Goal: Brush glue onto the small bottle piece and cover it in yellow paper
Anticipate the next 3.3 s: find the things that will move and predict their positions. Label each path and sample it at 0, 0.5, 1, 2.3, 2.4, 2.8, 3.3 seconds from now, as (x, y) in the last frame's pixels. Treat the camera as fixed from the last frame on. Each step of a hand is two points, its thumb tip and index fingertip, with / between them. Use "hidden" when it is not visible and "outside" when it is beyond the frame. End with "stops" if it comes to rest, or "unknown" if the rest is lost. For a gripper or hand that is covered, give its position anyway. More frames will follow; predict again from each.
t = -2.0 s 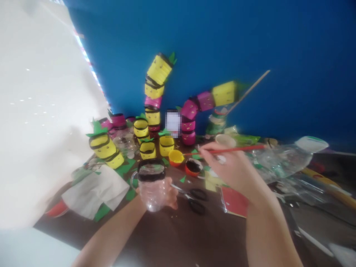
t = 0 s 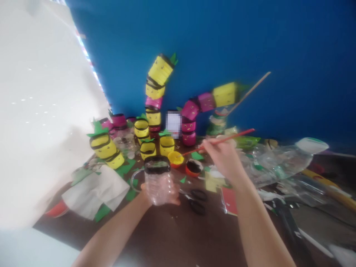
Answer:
clear plastic bottle piece with black rim: (167, 175) (172, 170) (175, 171) (179, 170) (179, 170) (181, 173) (182, 172)
long red paintbrush: (217, 142) (271, 182) (230, 222) (249, 222) stops
right hand: (203, 141)/(201, 151) (251, 169)/(247, 168) (227, 223)/(223, 218) (235, 213)/(235, 211) unknown

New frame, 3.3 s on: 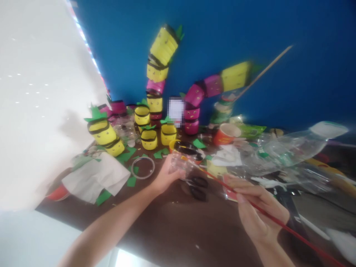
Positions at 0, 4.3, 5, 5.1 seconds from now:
clear plastic bottle piece with black rim: (184, 159) (178, 157) stops
long red paintbrush: (253, 205) hidden (257, 211) (257, 206)
left hand: (185, 172)/(180, 158) (181, 167)/(175, 155) stops

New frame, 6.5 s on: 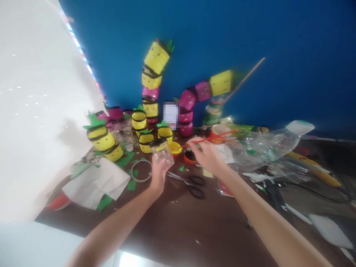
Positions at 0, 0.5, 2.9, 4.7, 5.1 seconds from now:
clear plastic bottle piece with black rim: (162, 155) (164, 154) (174, 155) stops
long red paintbrush: (205, 140) (202, 130) (249, 181) hidden (255, 186)
left hand: (165, 158)/(163, 152) (167, 159)/(165, 152) (178, 167)/(175, 156) (171, 163)/(176, 158) (174, 165)/(175, 156)
right hand: (191, 142)/(186, 145) (188, 138)/(184, 143) (225, 168)/(223, 174) unknown

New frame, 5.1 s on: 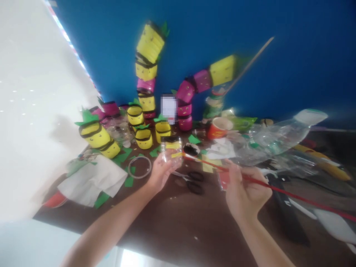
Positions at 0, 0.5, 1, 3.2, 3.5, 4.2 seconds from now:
clear plastic bottle piece with black rim: (171, 150) (172, 151) (172, 149) (169, 148) (165, 146) (167, 148)
long red paintbrush: (259, 182) (257, 184) (257, 177) hidden (253, 171) (202, 133)
left hand: (171, 161)/(172, 151) (175, 163)/(173, 152) (172, 161)/(172, 151) (159, 153)/(171, 150) (153, 151)/(170, 150) (155, 150)/(173, 150)

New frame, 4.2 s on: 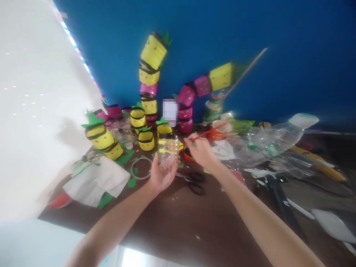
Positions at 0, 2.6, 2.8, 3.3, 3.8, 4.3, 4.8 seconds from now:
long red paintbrush: (202, 135) hidden (255, 191) (256, 191) (253, 192) (254, 196) (256, 197)

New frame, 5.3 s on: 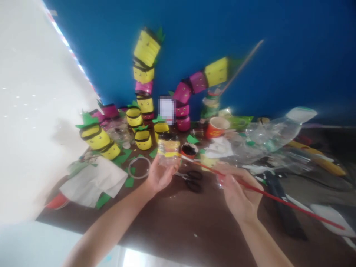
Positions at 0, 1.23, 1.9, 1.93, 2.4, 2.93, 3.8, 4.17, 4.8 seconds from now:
clear plastic bottle piece with black rim: (169, 149) (167, 150) (166, 150) (166, 150) (165, 152) (157, 148) (158, 150) stops
long red paintbrush: (251, 188) (247, 182) (249, 182) (249, 182) (250, 183) (251, 172) (193, 122) (195, 121) (244, 139)
left hand: (161, 153)/(176, 153) (165, 159)/(178, 160) (164, 158)/(176, 159) (165, 158)/(176, 159) (165, 159)/(172, 160) (157, 154)/(167, 153) (155, 153)/(167, 150) (155, 154)/(168, 150) (154, 153)/(173, 152)
right hand: (226, 175)/(221, 173) (220, 170)/(215, 169) unknown

